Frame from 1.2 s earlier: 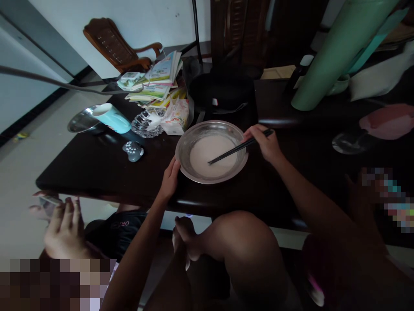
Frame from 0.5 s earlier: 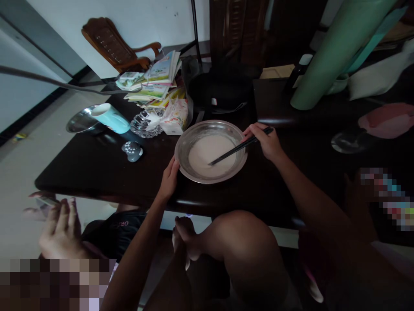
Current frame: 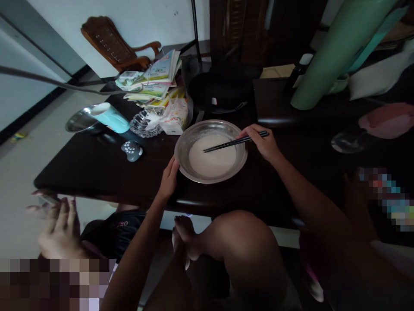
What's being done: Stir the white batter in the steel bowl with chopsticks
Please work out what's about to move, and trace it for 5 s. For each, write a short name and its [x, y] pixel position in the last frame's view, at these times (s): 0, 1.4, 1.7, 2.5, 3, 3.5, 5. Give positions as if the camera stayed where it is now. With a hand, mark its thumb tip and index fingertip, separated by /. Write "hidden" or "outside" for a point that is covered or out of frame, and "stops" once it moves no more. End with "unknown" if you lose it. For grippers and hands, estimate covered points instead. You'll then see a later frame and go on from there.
pair of black chopsticks: [236, 142] [244, 146] [244, 138] [234, 148] stops
right hand: [246, 127]/[241, 137] [252, 123]/[247, 136] [256, 120]/[249, 133] [245, 128]/[240, 139] [246, 128]/[241, 139] [244, 128]/[239, 138] [244, 130]/[240, 142]

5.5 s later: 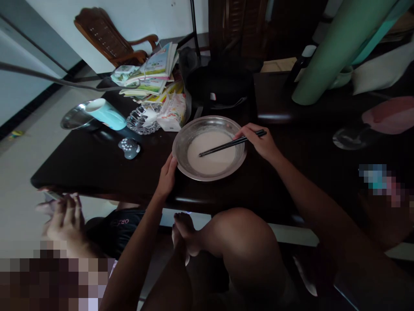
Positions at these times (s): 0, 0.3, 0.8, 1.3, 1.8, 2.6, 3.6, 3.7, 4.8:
pair of black chopsticks: [233, 143] [255, 135] [255, 132] [257, 135] [256, 135] [243, 135] [242, 135] [250, 133] [253, 138]
right hand: [243, 127]/[238, 137] [266, 109]/[258, 123] [266, 109]/[259, 120] [269, 109]/[258, 117] [265, 111]/[257, 119] [253, 118]/[247, 126] [252, 118]/[245, 128] [261, 112]/[252, 124] [262, 112]/[254, 127]

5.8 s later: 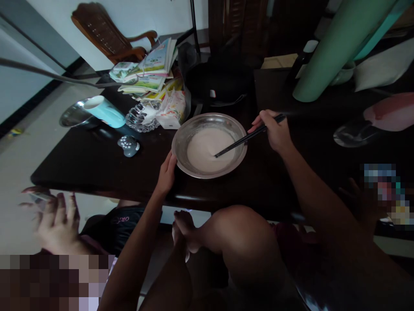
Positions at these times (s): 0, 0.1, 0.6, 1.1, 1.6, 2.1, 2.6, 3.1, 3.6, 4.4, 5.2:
pair of black chopsticks: [250, 136] [238, 142] [235, 140] [235, 141] [235, 141] [234, 141] [234, 141] [235, 141] [234, 140] [257, 132] [237, 136]
right hand: [260, 109]/[252, 125] [248, 118]/[242, 132] [246, 120]/[241, 131] [245, 121]/[240, 132] [245, 122]/[240, 132] [245, 122]/[240, 133] [245, 122]/[240, 133] [245, 121]/[240, 132] [243, 124]/[238, 134] [268, 105]/[258, 121] [246, 120]/[241, 131]

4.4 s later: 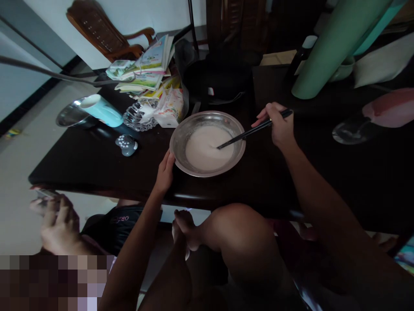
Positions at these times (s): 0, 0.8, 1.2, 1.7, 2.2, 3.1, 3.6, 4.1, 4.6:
pair of black chopsticks: [255, 130] [235, 134] [236, 139] [238, 140] [244, 137] [254, 129] [251, 128] [251, 127] [247, 128]
right hand: [266, 103]/[256, 118] [244, 118]/[239, 129] [246, 116]/[241, 131] [246, 116]/[241, 130] [251, 113]/[244, 126] [265, 102]/[255, 117] [263, 104]/[254, 117] [262, 104]/[254, 117] [257, 108]/[250, 120]

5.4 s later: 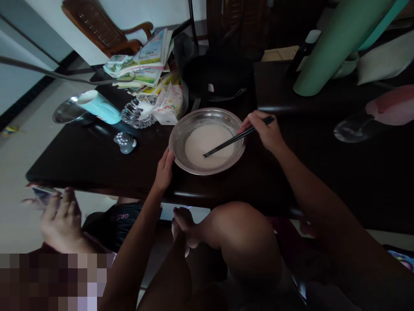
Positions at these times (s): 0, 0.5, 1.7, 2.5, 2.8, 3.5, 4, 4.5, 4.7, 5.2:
pair of black chopsticks: [239, 137] [238, 136] [246, 126] [238, 138] [253, 127] [247, 134] [251, 130] [251, 130] [234, 134] [234, 134]
right hand: [249, 112]/[243, 127] [248, 113]/[242, 126] [256, 107]/[249, 119] [249, 113]/[243, 128] [265, 100]/[255, 115] [255, 106]/[250, 122] [261, 102]/[253, 119] [261, 103]/[254, 119] [243, 116]/[240, 128] [242, 117]/[240, 130]

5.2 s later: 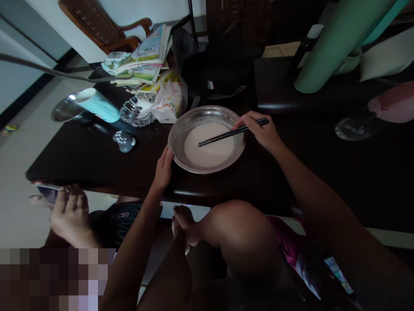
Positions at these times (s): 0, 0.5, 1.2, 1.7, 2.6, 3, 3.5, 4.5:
pair of black chopsticks: [234, 132] [233, 133] [246, 125] [250, 125] [246, 124] [238, 127] [239, 125] [247, 123]
right hand: [242, 114]/[240, 128] [242, 115]/[238, 127] [257, 103]/[249, 117] [262, 100]/[252, 116] [258, 103]/[249, 116] [248, 110]/[241, 123] [250, 111]/[241, 123] [259, 103]/[249, 116]

